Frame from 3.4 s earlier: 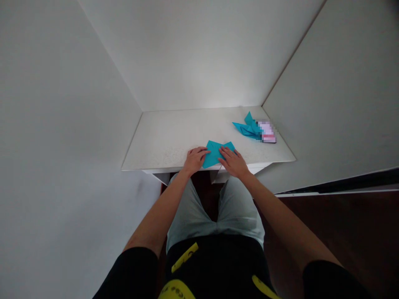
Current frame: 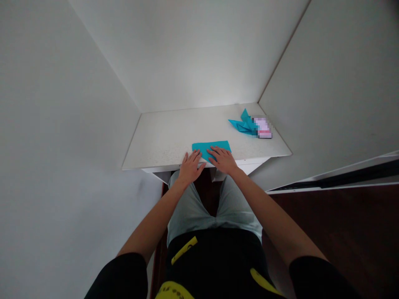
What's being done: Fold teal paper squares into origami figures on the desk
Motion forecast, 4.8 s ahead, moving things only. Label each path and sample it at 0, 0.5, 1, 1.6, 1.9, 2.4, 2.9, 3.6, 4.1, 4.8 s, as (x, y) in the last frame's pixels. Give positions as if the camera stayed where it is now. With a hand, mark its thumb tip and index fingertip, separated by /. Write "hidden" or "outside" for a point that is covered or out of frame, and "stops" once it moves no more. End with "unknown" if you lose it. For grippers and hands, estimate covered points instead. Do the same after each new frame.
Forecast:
teal origami paper: (211, 149) (208, 151) (206, 150) (208, 151) (211, 153) (211, 155) (213, 159) (211, 157) (213, 159) (214, 149)
left hand: (204, 163)/(204, 154) (201, 153)/(199, 145) (200, 153)/(199, 145) (199, 151)/(199, 149) (196, 151)/(195, 144) (198, 155)/(196, 147) (198, 159)/(204, 155) (200, 168)/(204, 154) unknown
right hand: (209, 158)/(207, 150) (211, 168)/(209, 154) (221, 157)/(219, 156) (223, 150)/(222, 149) (225, 151)/(223, 145) (225, 151)/(221, 144) (228, 156)/(222, 155) (201, 164)/(203, 150) (219, 164)/(221, 150) (229, 154)/(229, 155)

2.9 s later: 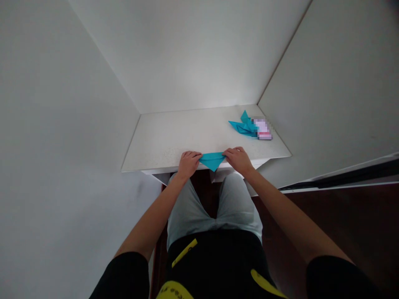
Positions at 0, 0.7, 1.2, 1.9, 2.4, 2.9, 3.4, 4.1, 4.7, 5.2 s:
teal origami paper: (213, 160) (211, 158) (213, 160) (214, 150) stops
left hand: (198, 160)/(204, 156) (200, 170)/(204, 155) unknown
right hand: (228, 157)/(222, 156) (202, 166)/(203, 152) (219, 165)/(221, 151) (229, 156)/(229, 156) (213, 159)/(210, 151) (206, 160)/(202, 157) (226, 146)/(228, 143) (224, 148)/(224, 144) (223, 158)/(221, 149) (224, 162)/(225, 153)

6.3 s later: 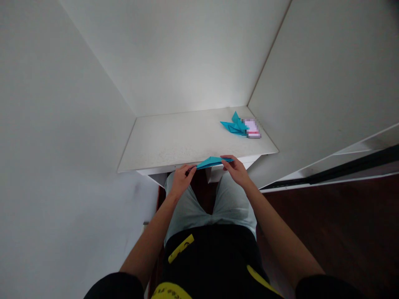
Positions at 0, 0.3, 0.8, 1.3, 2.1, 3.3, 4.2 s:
teal origami paper: (211, 162) (216, 164) (210, 167) (206, 162) (206, 149) (203, 151) (207, 152)
left hand: (195, 168)/(197, 166) (199, 174)/(202, 171) (207, 175)/(206, 169) (204, 168)/(202, 164) (202, 155)/(203, 145) (203, 156)/(203, 147) (204, 160)/(205, 149)
right hand: (221, 161)/(220, 157) (224, 165)/(223, 159) (216, 166)/(210, 159) (213, 171)/(204, 165) (208, 158)/(205, 148) (200, 149)/(202, 141) (212, 160)/(209, 152)

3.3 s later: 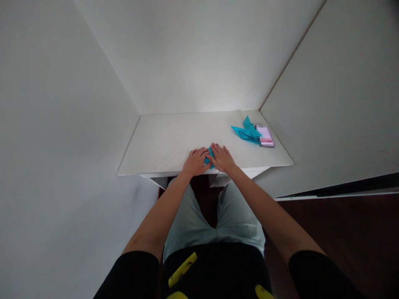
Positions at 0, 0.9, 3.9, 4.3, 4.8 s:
teal origami paper: (210, 157) (215, 159) stops
right hand: (207, 155)/(209, 146) (220, 168)/(217, 159) (232, 172)/(216, 155) (213, 168)/(210, 159) (223, 167)/(222, 154)

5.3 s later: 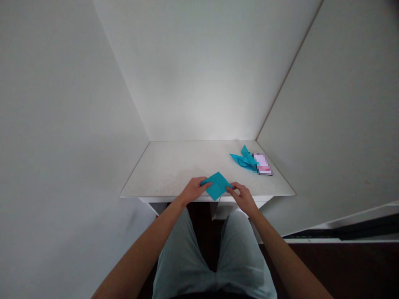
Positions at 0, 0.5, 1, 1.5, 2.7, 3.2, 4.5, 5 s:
teal origami paper: (217, 185) (215, 189) (215, 192) (213, 192) (217, 179) (218, 182) (212, 192) (213, 179)
left hand: (211, 183)/(210, 186) (202, 185)/(208, 184) (205, 196)/(210, 190) (206, 196)/(210, 189) (213, 183)/(210, 185) (214, 188)/(211, 177) (211, 182)/(210, 184) (199, 170)/(200, 173)
right hand: (226, 188)/(225, 189) (226, 184)/(221, 183) (227, 187)/(221, 186) (216, 199)/(213, 185) (222, 182)/(222, 172) (214, 185)/(213, 180) (213, 184)/(215, 184) (227, 173)/(228, 176)

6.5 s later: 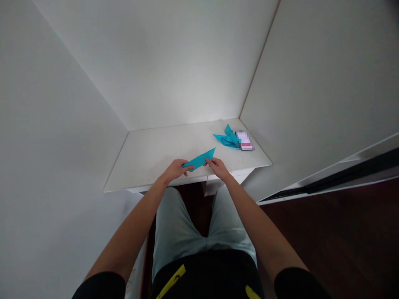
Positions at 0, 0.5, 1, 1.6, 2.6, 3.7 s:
teal origami paper: (199, 160) (208, 164) (222, 159) (229, 143) (223, 142) (223, 142)
teal paper boat: (226, 140) (226, 140) (226, 140) (226, 140) (225, 139) (191, 158)
left hand: (195, 168)/(191, 171) (198, 167)/(194, 171) (194, 161)/(192, 157) (193, 164)/(189, 156) (195, 164)/(190, 157) (187, 160)/(184, 151)
right hand: (206, 159)/(205, 166) (217, 167)/(217, 166) (230, 166)/(226, 162) (238, 148)/(237, 146) (224, 143)/(227, 142) (199, 163)/(200, 166)

